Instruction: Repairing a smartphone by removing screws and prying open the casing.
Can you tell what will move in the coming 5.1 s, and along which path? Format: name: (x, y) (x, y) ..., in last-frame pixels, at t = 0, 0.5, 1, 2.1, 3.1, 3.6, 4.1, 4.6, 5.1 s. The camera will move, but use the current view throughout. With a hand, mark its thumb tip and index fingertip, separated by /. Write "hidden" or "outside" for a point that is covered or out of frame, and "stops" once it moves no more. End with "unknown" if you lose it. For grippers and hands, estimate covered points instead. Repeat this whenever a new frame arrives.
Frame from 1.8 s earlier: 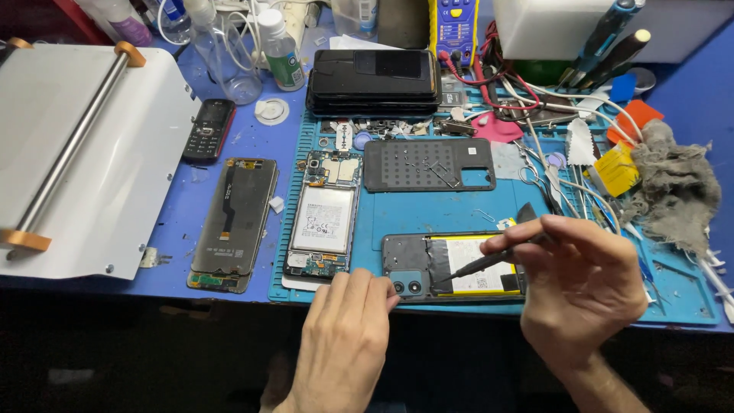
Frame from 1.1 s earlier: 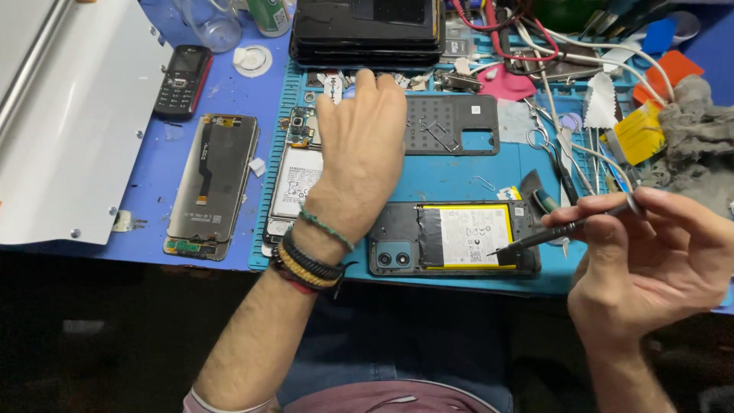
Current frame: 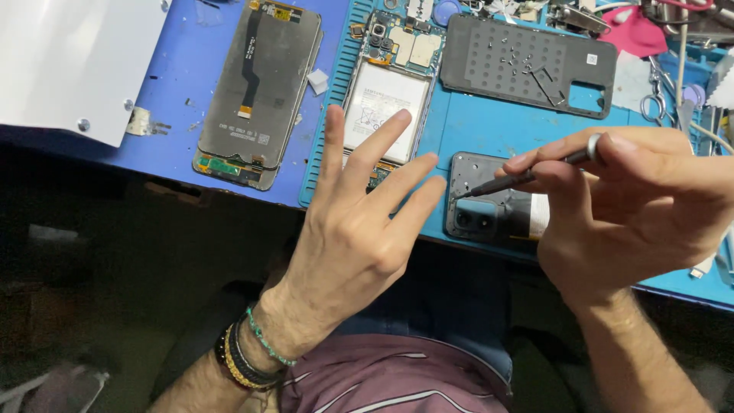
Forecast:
black precision screwdriver: (525, 176) (479, 179) (494, 173) (507, 179) (687, 197) (691, 210) (595, 168) (531, 155) (495, 164)
left hand: (425, 197)/(439, 176) (478, 200)/(471, 179) (476, 202)/(489, 169) (450, 206)/(451, 193) (460, 136)/(470, 134) (493, 43)/(506, 16) (447, 167)/(454, 158) (447, 181)/(466, 147) (498, 185)/(485, 166)
right hand: (548, 160)/(628, 148) (493, 175)/(540, 157) (519, 169)/(567, 146) (521, 173)/(546, 131) (713, 187)/(726, 167) (704, 197)/outside (590, 153)/outside (523, 151)/(625, 119) (514, 155)/(563, 137)

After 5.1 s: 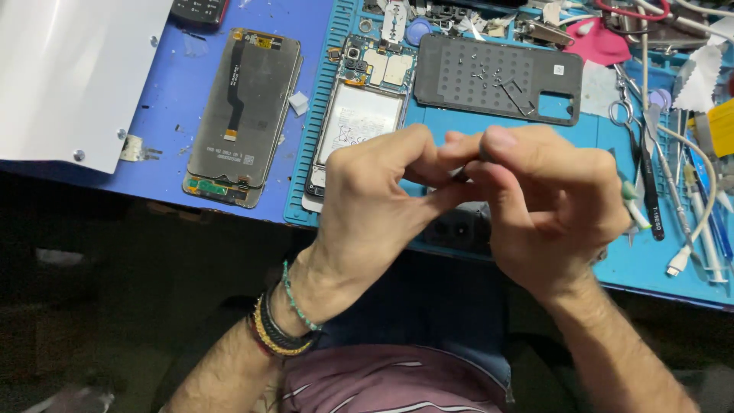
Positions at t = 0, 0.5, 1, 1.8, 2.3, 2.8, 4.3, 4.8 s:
black precision screwdriver: (464, 173) (473, 170) (500, 157) (465, 181) (479, 180) (626, 178) (484, 132) (470, 131)
left hand: (469, 193)/(454, 175) (463, 196)/(478, 164) (460, 189)/(455, 181) (470, 196)/(451, 185) (422, 192)/(432, 191) (438, 180)/(442, 176) (396, 168)/(413, 153) (446, 163)/(466, 117)
right hand: (484, 163)/(522, 146) (490, 155)/(525, 138) (451, 141)/(500, 66) (437, 183)/(456, 133) (471, 181)/(505, 134) (682, 164)/(721, 130) (499, 108)/(567, 92) (463, 120)/(527, 86)

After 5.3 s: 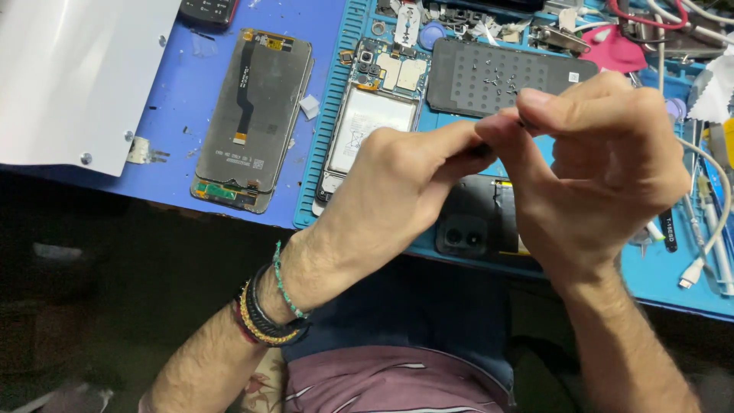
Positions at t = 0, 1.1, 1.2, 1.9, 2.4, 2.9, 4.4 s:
black precision screwdriver: (487, 147) (487, 147) (481, 151) (489, 146) (492, 155) (510, 143) (592, 170)
left hand: (475, 169)/(498, 135) (477, 178)/(496, 143) (489, 177)/(486, 141) (425, 178)/(436, 171) (433, 173)/(436, 172) (426, 176)/(434, 174) (440, 192)/(444, 158)
right hand: (486, 131)/(539, 112) (478, 127)/(501, 94) (490, 123)/(500, 90) (471, 153)/(505, 89) (481, 141)/(522, 93) (541, 119)/(581, 72) (612, 150)/(695, 135)

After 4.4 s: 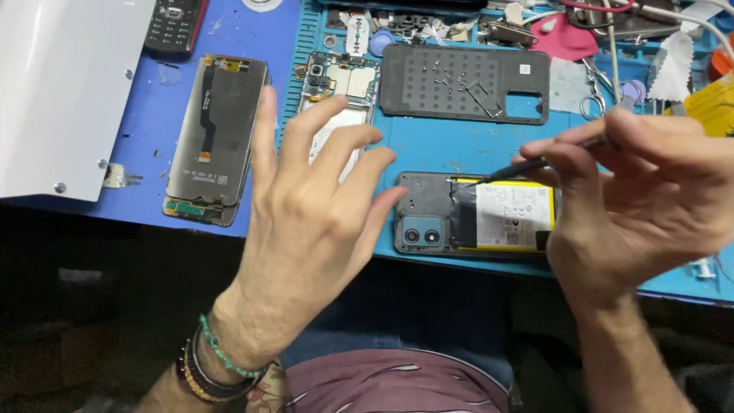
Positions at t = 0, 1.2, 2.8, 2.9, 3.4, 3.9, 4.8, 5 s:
black precision screwdriver: (545, 161) (473, 147) hidden (501, 156) (495, 137) (576, 180) (706, 249) (689, 211)
left hand: (395, 194)/(392, 160) (459, 180)/(449, 166) (427, 172)/(427, 170) (424, 167)/(421, 179) (426, 168)/(426, 174) (427, 167)/(427, 162) (442, 163)/(461, 115) (442, 259)/(447, 167)
right hand: (565, 138)/(636, 118) (499, 136)/(511, 106) unknown

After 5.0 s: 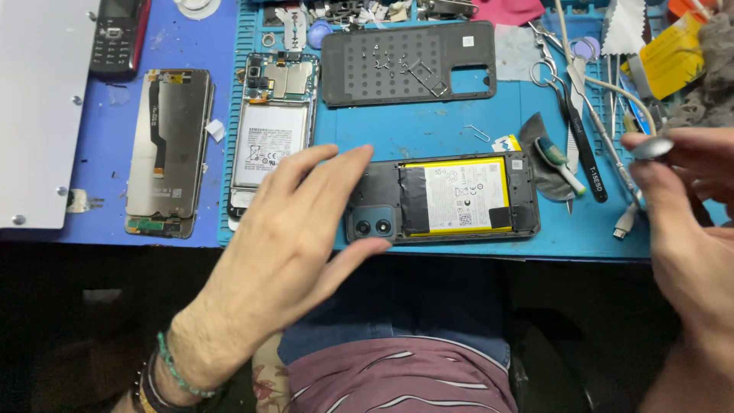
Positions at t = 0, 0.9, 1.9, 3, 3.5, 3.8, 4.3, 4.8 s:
black precision screwdriver: (649, 161) (670, 154) stops
blue smartphone with yellow-edged battery: (442, 200) (499, 211) (461, 166) (446, 178) (444, 180) stops
silver metal pry knife: (611, 158) (611, 158) hidden outside (704, 161) (687, 177) (678, 181) (671, 191)
left hand: (379, 241)/(364, 148) (450, 241)/(486, 175) (428, 223)/(477, 149) (438, 196)/(407, 169) (444, 186)/(411, 162) stops
right hand: (653, 162)/(676, 131) (532, 214)/(556, 156) (620, 138)/(638, 130) outside/(728, 142) (655, 164)/(705, 140) (623, 181)/(678, 153) (616, 184)/(671, 157) (590, 192)/(644, 159)

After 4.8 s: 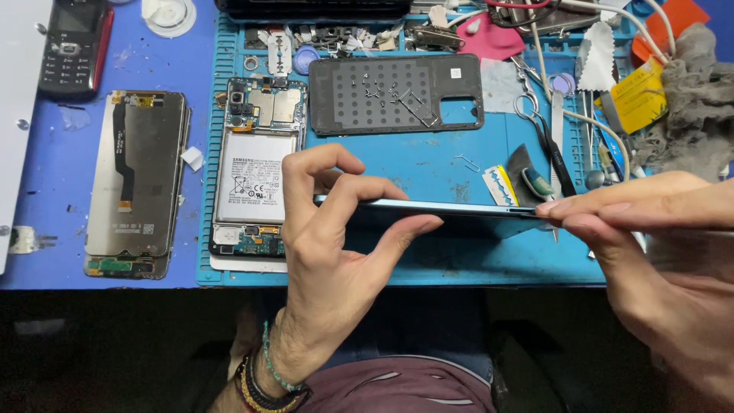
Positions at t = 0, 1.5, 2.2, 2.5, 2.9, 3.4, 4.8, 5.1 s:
blue smartphone with yellow-edged battery: (430, 215) (412, 223) (454, 234) (431, 240) (409, 248) (389, 231) (344, 198) (344, 202)
silver metal pry knife: (654, 228) (553, 309) (640, 145) (592, 156) (592, 156) (592, 156) hidden hidden
purple plastic pry pick: (562, 85) (562, 85) (562, 85) (562, 85) (562, 85) (566, 90) (446, 197) (442, 210)
left hand: (435, 221)/(399, 200) (419, 229)/(392, 203) (390, 254)/(394, 224) (404, 261)/(394, 241) (436, 264)/(404, 233) (426, 231)/(392, 189) (389, 213)/(339, 181) (406, 227)/(355, 192)
right hand: (573, 224)/(623, 194) (442, 234)/(474, 240) (644, 200)/(663, 164) (624, 182)/(639, 169) (582, 91)/(568, 65) (569, 101)/(569, 71) (442, 207)/(468, 193) (440, 224)/(470, 213)

